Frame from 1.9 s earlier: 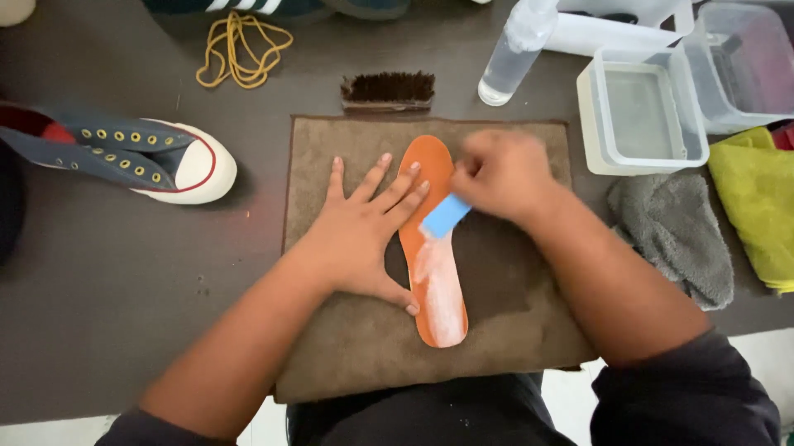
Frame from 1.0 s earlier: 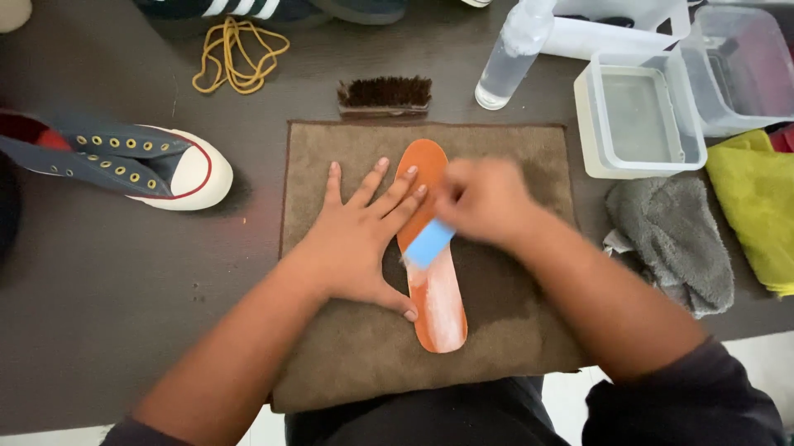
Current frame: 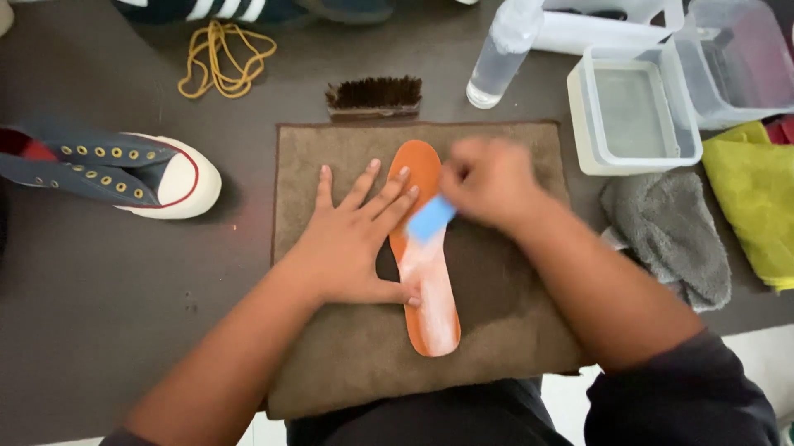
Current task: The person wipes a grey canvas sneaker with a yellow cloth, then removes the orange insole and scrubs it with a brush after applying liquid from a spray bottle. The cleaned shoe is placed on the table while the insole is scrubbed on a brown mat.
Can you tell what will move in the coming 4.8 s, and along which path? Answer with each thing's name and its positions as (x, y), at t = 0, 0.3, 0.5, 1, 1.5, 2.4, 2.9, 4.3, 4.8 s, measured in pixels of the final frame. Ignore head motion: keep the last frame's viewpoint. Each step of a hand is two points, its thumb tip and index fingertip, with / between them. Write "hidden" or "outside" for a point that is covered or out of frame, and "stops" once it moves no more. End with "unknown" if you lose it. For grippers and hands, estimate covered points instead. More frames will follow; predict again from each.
blue scrubbing brush: (431, 219) (419, 238) (406, 237) (431, 229) (415, 315) (429, 272) (434, 346) (454, 340) (457, 318)
left hand: (422, 305)/(414, 191) (422, 306)/(410, 186) (419, 304)/(407, 186) (415, 321)/(411, 185) (401, 238)/(417, 188) (412, 258)/(416, 189) stops
right hand: (442, 172)/(467, 178) (432, 188)/(455, 196) (423, 189)/(445, 197) (441, 182)/(471, 186) (406, 259)/(426, 261) (429, 220)/(453, 221) (409, 295)/(432, 291) (427, 291)/(451, 285) (438, 265)/(461, 263)

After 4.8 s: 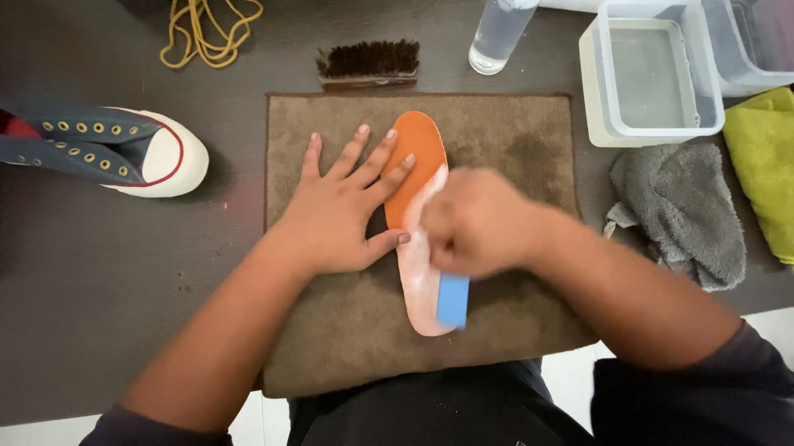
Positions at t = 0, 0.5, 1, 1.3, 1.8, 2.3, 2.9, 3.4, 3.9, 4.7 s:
blue scrubbing brush: (453, 299) (441, 332) (438, 260) (434, 264) (409, 298) (416, 270) (398, 309) (426, 208) (401, 305) (440, 294)
left hand: (408, 237)/(412, 162) (403, 237)/(413, 161) (405, 237)/(412, 162) (405, 234)/(409, 164) (397, 232)/(414, 162) (395, 220)/(411, 163) (390, 208)/(411, 168) stops
right hand: (434, 244)/(458, 242) (414, 282)/(438, 276) (432, 197)/(463, 208) (429, 215)/(446, 217) (405, 244)/(417, 241) (411, 218)/(422, 217) (390, 251)/(414, 254) (442, 155)/(466, 167) (392, 249)/(411, 249) (422, 241)/(440, 242)

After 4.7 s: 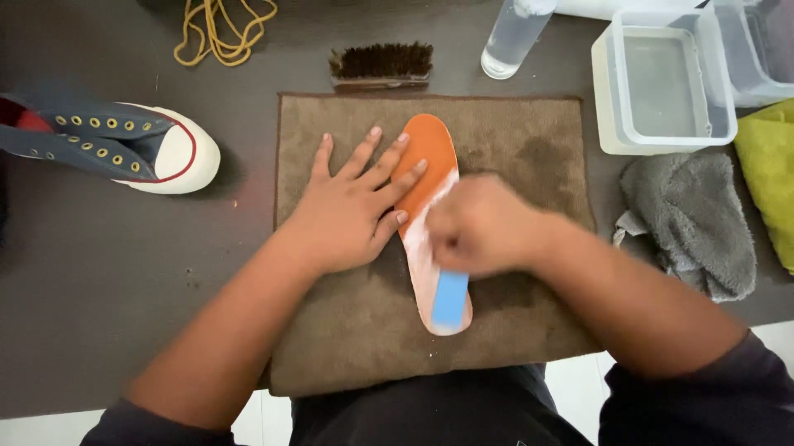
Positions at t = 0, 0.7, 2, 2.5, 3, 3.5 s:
blue scrubbing brush: (450, 297) (455, 316) (443, 201) (403, 238) (443, 215) (419, 265)
left hand: (406, 212)/(422, 171) (405, 208)/(424, 166) (424, 289)/(422, 162) (422, 289)/(419, 160) (423, 275)/(419, 164) (406, 208)/(422, 165)
right hand: (433, 243)/(450, 245) (432, 261)/(454, 260) (470, 154)/(488, 162) (429, 186)/(439, 201) (459, 168)/(473, 172) (431, 208)/(444, 215)

